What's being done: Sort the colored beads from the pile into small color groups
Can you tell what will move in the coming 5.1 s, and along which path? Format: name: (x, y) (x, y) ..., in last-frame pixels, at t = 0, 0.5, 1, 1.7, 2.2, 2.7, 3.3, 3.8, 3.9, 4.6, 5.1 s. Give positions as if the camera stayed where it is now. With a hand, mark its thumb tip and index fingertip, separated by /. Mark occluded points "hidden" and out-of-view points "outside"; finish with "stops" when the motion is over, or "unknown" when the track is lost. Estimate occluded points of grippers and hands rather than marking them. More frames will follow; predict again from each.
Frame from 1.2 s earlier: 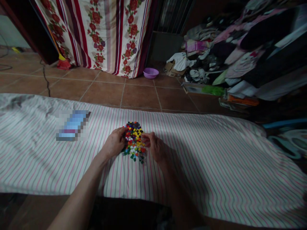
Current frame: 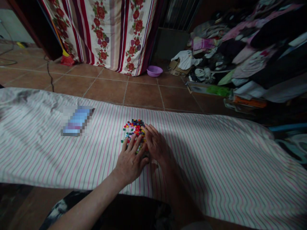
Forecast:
left hand: (146, 159)/(148, 144) (140, 156)/(142, 141) (141, 149)/(142, 135) (140, 136)/(141, 127) (133, 137)/(135, 127) (132, 139)/(131, 126) (134, 149)/(135, 133) (145, 159)/(150, 145) (148, 162)/(154, 148) (148, 162)/(151, 148) (139, 152)/(138, 136)
right hand: (147, 133)/(141, 127) (145, 135)/(140, 129) (144, 136)/(139, 129) (142, 142)/(140, 130) (132, 143)/(134, 130) (142, 130)/(143, 121) (148, 128)/(141, 122) (165, 131)/(153, 126) (165, 131)/(154, 126) (150, 130)/(143, 126) (137, 136)/(133, 127)

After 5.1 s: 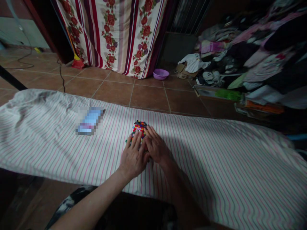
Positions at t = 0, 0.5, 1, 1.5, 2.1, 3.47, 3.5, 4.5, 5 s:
pile of colored beads: (140, 135) (142, 138) (143, 140) (146, 142) (144, 140) (147, 142) stops
yellow bead: hidden hidden hidden hidden hidden hidden hidden (169, 134) (176, 128)
left hand: (148, 154)/(148, 138) (142, 146)/(141, 132) (141, 138)/(138, 127) (145, 141)/(143, 130) (145, 145)/(147, 135) (145, 137)/(143, 130) stops
right hand: (146, 138)/(142, 129) (145, 144)/(144, 132) (145, 143)/(143, 133) (156, 133)/(152, 128) (154, 129)/(149, 126) (155, 138)/(152, 138) (155, 138)/(152, 138) (169, 135)/(167, 133) (176, 130)/(174, 128)

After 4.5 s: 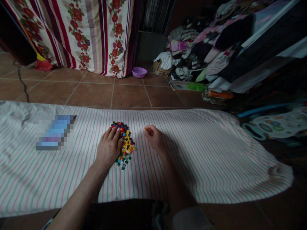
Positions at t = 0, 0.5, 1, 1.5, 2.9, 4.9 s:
yellow bead: (145, 130) (152, 123) (149, 120) stops
left hand: (122, 139)/(120, 130) (122, 139)/(120, 130) (122, 140)/(120, 130) (119, 137)/(119, 131) (101, 151)/(103, 140) (111, 181)/(111, 163)
right hand: (146, 131)/(144, 130) (153, 125)/(151, 123) (152, 123)/(149, 121) (153, 123)/(150, 120) (137, 145)/(131, 145) (138, 143)/(135, 142)

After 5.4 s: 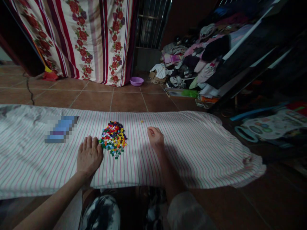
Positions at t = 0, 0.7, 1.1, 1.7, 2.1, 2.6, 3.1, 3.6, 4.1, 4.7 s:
pale pink bead: (148, 129) (150, 121) stops
right hand: (150, 131)/(147, 129) (151, 122)/(150, 121) (150, 122)/(149, 122) (151, 122)/(150, 121) (153, 122)/(151, 121) (154, 122)/(156, 116) (122, 154)/(119, 154) (122, 156)/(118, 153) (121, 154)/(118, 153) (123, 155)/(121, 153)

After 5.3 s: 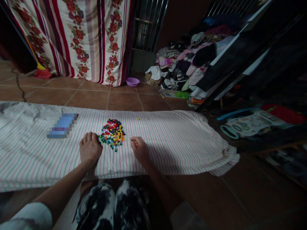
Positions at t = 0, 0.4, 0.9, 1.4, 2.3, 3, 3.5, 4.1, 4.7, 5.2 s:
dark green bead: (131, 140) (144, 132) (154, 123) (155, 119) stops
right hand: (133, 142)/(130, 140) (145, 133)/(143, 132) (155, 124)/(153, 124) (157, 120)/(155, 118) (158, 119)/(156, 118) (159, 120)/(157, 118) (144, 125)/(143, 123) (122, 144)/(118, 144) (120, 146)/(116, 144) (119, 146)/(118, 146)

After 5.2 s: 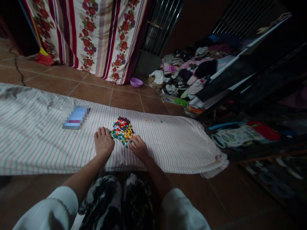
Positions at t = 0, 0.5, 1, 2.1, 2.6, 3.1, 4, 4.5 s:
right hand: (130, 143)/(129, 143) (132, 142)/(131, 142) (133, 143)/(130, 142) (136, 136)/(133, 133) (133, 137)/(129, 133) (133, 136)/(130, 134) (131, 138)/(128, 135) (147, 130)/(145, 129)

